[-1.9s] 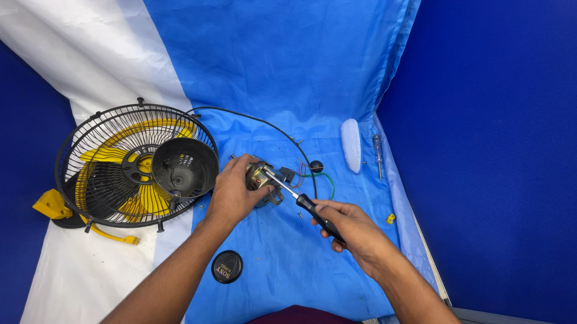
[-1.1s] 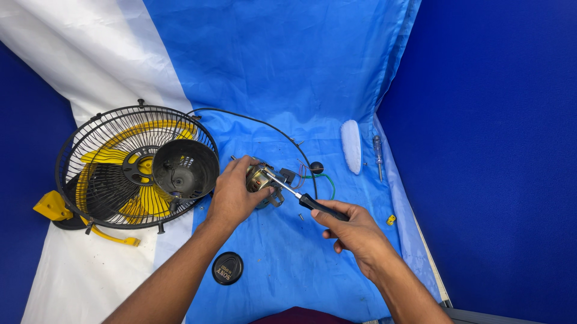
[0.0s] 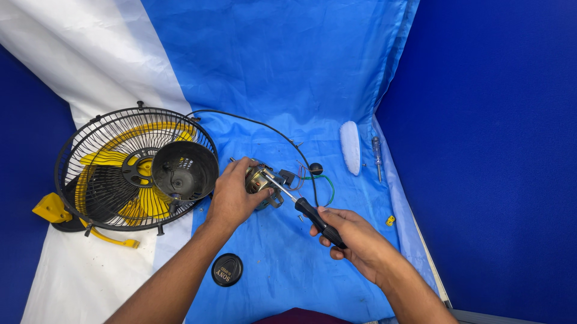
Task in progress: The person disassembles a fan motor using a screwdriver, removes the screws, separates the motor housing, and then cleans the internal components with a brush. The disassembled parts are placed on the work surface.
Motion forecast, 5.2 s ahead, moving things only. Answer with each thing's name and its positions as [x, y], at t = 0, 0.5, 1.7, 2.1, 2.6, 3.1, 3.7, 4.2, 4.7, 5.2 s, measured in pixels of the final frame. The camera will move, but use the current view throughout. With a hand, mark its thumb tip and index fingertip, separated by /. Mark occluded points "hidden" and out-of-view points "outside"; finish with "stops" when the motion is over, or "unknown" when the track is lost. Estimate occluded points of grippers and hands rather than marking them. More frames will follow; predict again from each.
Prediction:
right hand: [320, 207]/[308, 222] [313, 212]/[306, 218] [304, 223]/[304, 213] [315, 213]/[298, 231] [305, 221]/[305, 209] [312, 216]/[305, 212] [312, 218]/[306, 208] [319, 210]/[306, 221] [317, 207]/[309, 207] [313, 218]/[309, 210]

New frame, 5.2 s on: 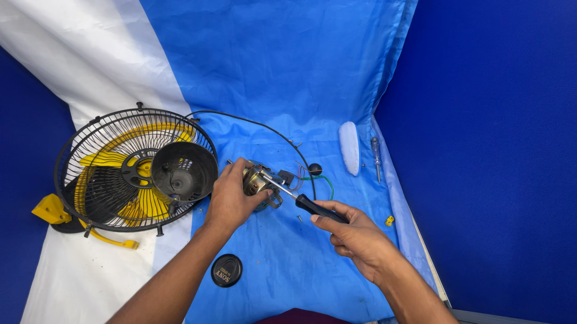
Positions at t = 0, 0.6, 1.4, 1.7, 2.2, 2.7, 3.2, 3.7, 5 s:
right hand: [313, 219]/[309, 210] [313, 216]/[308, 214] [309, 220]/[308, 213] [317, 203]/[308, 222] [305, 223]/[305, 208] [312, 215]/[303, 219] [317, 207]/[309, 218] [319, 201]/[310, 224] [310, 210]/[302, 227]

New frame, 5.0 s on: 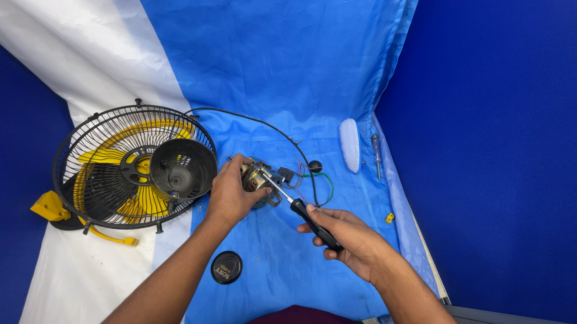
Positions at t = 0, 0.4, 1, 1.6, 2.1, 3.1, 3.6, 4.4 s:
right hand: [310, 205]/[301, 223] [306, 223]/[296, 221] [313, 211]/[297, 228] [305, 216]/[300, 216] [305, 225]/[303, 213] [315, 211]/[302, 229] [304, 226]/[303, 216] [306, 226]/[303, 223]

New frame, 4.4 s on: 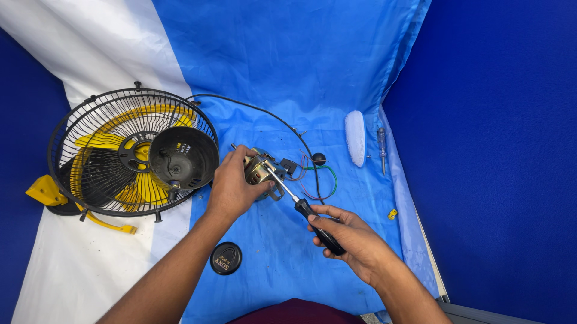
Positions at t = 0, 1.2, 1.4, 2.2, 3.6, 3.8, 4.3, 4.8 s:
black-handled screwdriver: [302, 206] [323, 194] [319, 193] [300, 162] [277, 166] [285, 171] [286, 169] [297, 163]
left hand: [271, 184]/[253, 157] [272, 181]/[253, 140] [272, 182]/[258, 146] [272, 190]/[261, 159] [267, 189]/[258, 161] [269, 190]/[256, 161] [270, 196]/[259, 151] [268, 198]/[252, 148]
right hand: [309, 218]/[306, 214] [332, 202]/[324, 203] [326, 201]/[319, 204] [293, 167]/[290, 172] [273, 179]/[281, 185] [280, 184]/[287, 187] [269, 184]/[284, 171] [269, 186]/[293, 152]

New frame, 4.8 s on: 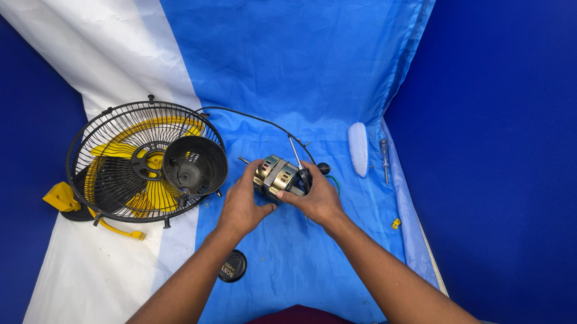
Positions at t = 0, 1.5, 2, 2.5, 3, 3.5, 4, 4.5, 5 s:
metal fan motor: [277, 178] [278, 182] [277, 179] [270, 181] [270, 183] stops
black-handled screwdriver: [304, 175] [307, 190] [300, 177] [303, 187] [312, 196] [308, 201] [307, 203] [304, 206] [306, 209]
left hand: [275, 209]/[261, 160] [282, 200]/[271, 164] [277, 198]/[258, 166] [282, 187]/[266, 162] [281, 191]/[265, 162] stops
right hand: [277, 197]/[300, 164] [291, 195]/[303, 186] [274, 187]/[302, 177] [298, 190]/[300, 185] [312, 200]/[311, 196] [307, 204]/[308, 200] [306, 204]/[306, 206] [312, 201]/[309, 210] [313, 210]/[306, 214]

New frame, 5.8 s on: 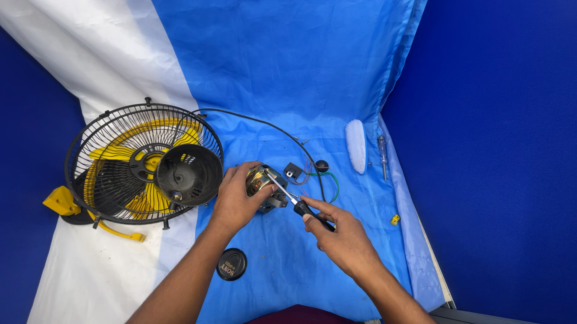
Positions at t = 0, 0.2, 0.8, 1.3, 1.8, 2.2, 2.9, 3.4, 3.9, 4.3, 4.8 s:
right hand: [303, 218]/[302, 196] [305, 220]/[303, 199] [305, 215]/[301, 202] [306, 213]/[305, 204] [305, 214]/[305, 197] [308, 218]/[304, 200] [314, 211]/[303, 207] [307, 217]/[306, 196] [319, 206]/[308, 202] [311, 206]/[316, 195] [305, 212]/[306, 197]

